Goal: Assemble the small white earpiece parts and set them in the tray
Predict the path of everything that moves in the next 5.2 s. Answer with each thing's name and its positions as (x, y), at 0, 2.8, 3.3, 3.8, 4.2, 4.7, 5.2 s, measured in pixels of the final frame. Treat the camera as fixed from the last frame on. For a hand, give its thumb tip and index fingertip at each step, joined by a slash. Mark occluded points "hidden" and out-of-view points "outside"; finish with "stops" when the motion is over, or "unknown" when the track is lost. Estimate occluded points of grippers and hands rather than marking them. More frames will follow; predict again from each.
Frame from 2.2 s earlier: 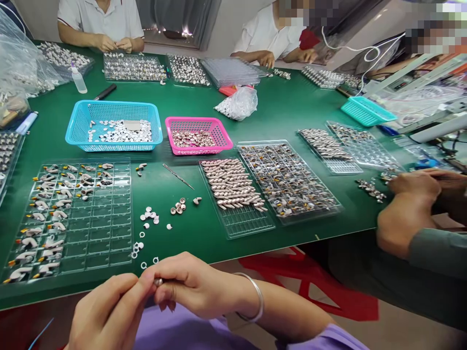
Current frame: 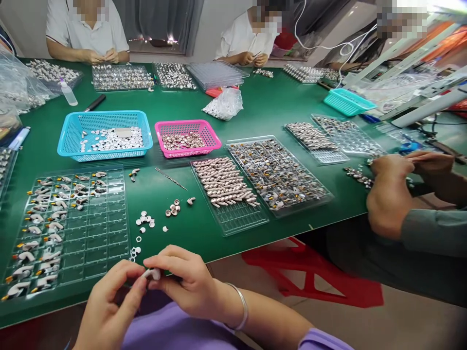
white earpiece with closed cap: (152, 274) (244, 201) (254, 190) (265, 211) stops
white earpiece with orange ribbon: hidden hidden hidden hidden (84, 189) (132, 223) (179, 281)
right hand: (151, 283)/(142, 266) (228, 201)/(226, 200) (249, 190)/(247, 194) (247, 213)/(238, 214) (175, 268)/(184, 278) (173, 255)/(166, 249) (185, 293)/(177, 275)

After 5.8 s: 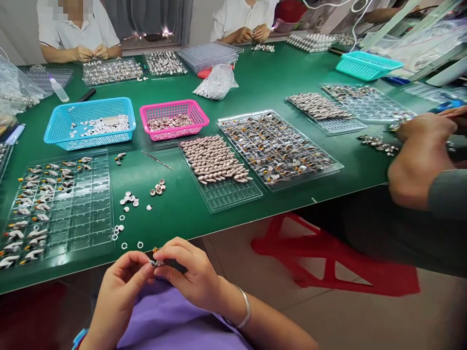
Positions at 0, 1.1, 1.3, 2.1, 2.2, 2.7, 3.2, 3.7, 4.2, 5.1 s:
white earpiece with orange ribbon: (155, 260) (155, 264) (154, 265) (154, 265) (154, 266) (170, 257) (178, 233) (162, 229) (150, 263) (149, 264)
small white ring: hidden hidden hidden hidden hidden hidden hidden (146, 220) (134, 250) (142, 263)
left hand: (151, 267)/(149, 266) (141, 276)/(135, 257) (140, 274)/(135, 254) (140, 276)/(137, 258) (140, 276)/(136, 260) (135, 244)/(134, 246) (148, 209)/(148, 212) (143, 221)/(145, 223) (137, 258)/(133, 248) (139, 275)/(139, 264)
right hand: (157, 270)/(153, 264) (156, 265)/(155, 270) (155, 267)/(156, 272) (151, 270)/(155, 269) (149, 271)/(154, 270) (165, 260)/(168, 260) (172, 232)/(176, 236) (157, 230)/(160, 233) (149, 266)/(147, 266) (147, 266)/(153, 270)

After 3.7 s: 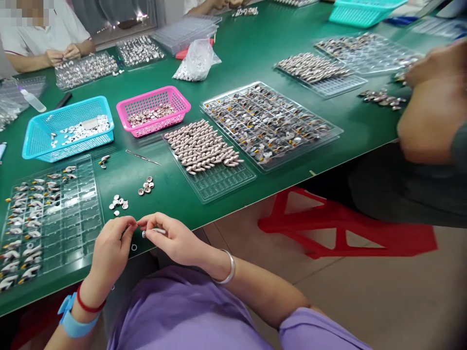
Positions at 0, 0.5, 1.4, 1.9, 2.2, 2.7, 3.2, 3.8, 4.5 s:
white earpiece with orange ribbon: (151, 232) (138, 271) (141, 270) (140, 271) (140, 276) (136, 274) (136, 270) (137, 274) (167, 237)
small white ring: (137, 225) (125, 257) (133, 270) (132, 274) (134, 281) (129, 277) (132, 271) (132, 271) (160, 237)
left hand: (134, 226)/(136, 227) (129, 265)/(124, 256) (134, 281)/(132, 271) (130, 286)/(120, 274) (130, 294)/(121, 292) (128, 280)/(111, 267) (128, 275)/(124, 263) (132, 275)/(131, 272) (147, 224)/(147, 223)
right hand: (146, 234)/(150, 236) (137, 274)/(135, 274) (137, 273)/(143, 277) (134, 278)/(140, 277) (132, 287)/(140, 279) (139, 285)/(138, 270) (142, 277)/(142, 265) (139, 290)/(137, 272) (163, 239)/(165, 240)

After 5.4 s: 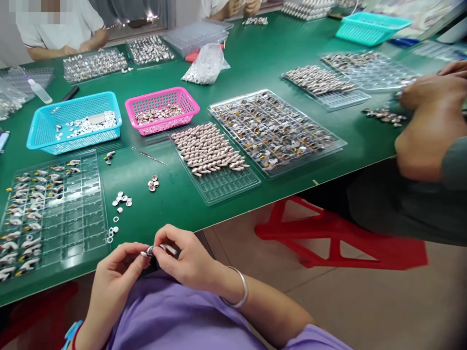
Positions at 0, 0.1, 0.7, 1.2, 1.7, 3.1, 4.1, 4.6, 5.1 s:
white earpiece with orange ribbon: (155, 251) (154, 256) (153, 257) (152, 261) (149, 261) (149, 260) (157, 271) (153, 275) (151, 272)
small white ring: (150, 251) (148, 257) (146, 257) (146, 261) hidden hidden hidden hidden hidden
left hand: (147, 256)/(147, 251) (145, 258)/(145, 253) (149, 266)/(146, 253) (143, 270)/(143, 262) (138, 275)/(144, 267) (140, 271)/(139, 265) (151, 275)/(155, 264) (145, 269)/(153, 264) (146, 262)/(147, 261)
right hand: (156, 252)/(159, 254) (153, 256)/(156, 258) (152, 259)/(155, 264) (153, 263)/(152, 268) (146, 269)/(148, 264) (139, 268)/(146, 264) (159, 278)/(151, 270) (162, 273)/(146, 271) (158, 280)/(153, 262)

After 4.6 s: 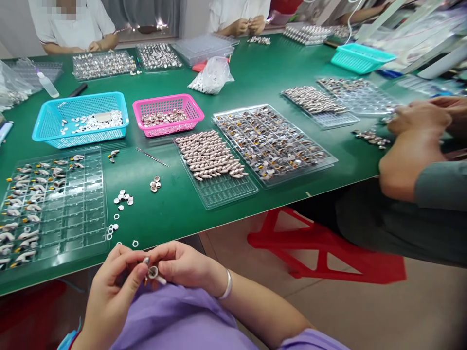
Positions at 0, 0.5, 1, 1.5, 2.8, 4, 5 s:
white earpiece with orange ribbon: (153, 272) (151, 270) (151, 262) (150, 265) (155, 263) (155, 265) (150, 263)
left hand: (146, 265)/(153, 261) (146, 259)/(146, 258) (149, 267)/(143, 272) (151, 270)/(142, 269) (147, 272)/(151, 263) (154, 274)/(157, 264) (146, 272)/(148, 262)
right hand: (163, 270)/(146, 268) (158, 276)/(152, 260) (157, 275)/(154, 257) (155, 277)/(150, 264) (159, 271)/(155, 264) (162, 270)/(157, 266) (156, 281)/(154, 256)

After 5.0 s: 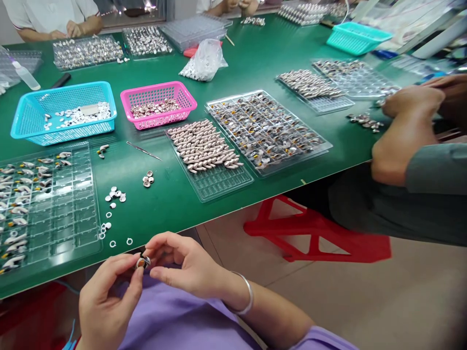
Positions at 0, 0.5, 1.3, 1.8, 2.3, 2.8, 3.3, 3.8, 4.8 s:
white earpiece with orange ribbon: (143, 262) (147, 266) (148, 268) (148, 270) (148, 272) (148, 273) stops
left hand: (140, 272)/(141, 261) (146, 276)/(147, 267) (149, 277)/(148, 266) (152, 275)/(149, 272) (153, 277)/(151, 276) (150, 282)/(151, 278) stops
right hand: (149, 281)/(147, 255) (151, 268)/(148, 269) (159, 270)/(148, 267) (160, 267)/(148, 269) (162, 270)/(146, 271) (159, 273)/(146, 274) (157, 275)/(148, 277) (161, 274)/(149, 276) (162, 274)/(151, 278)

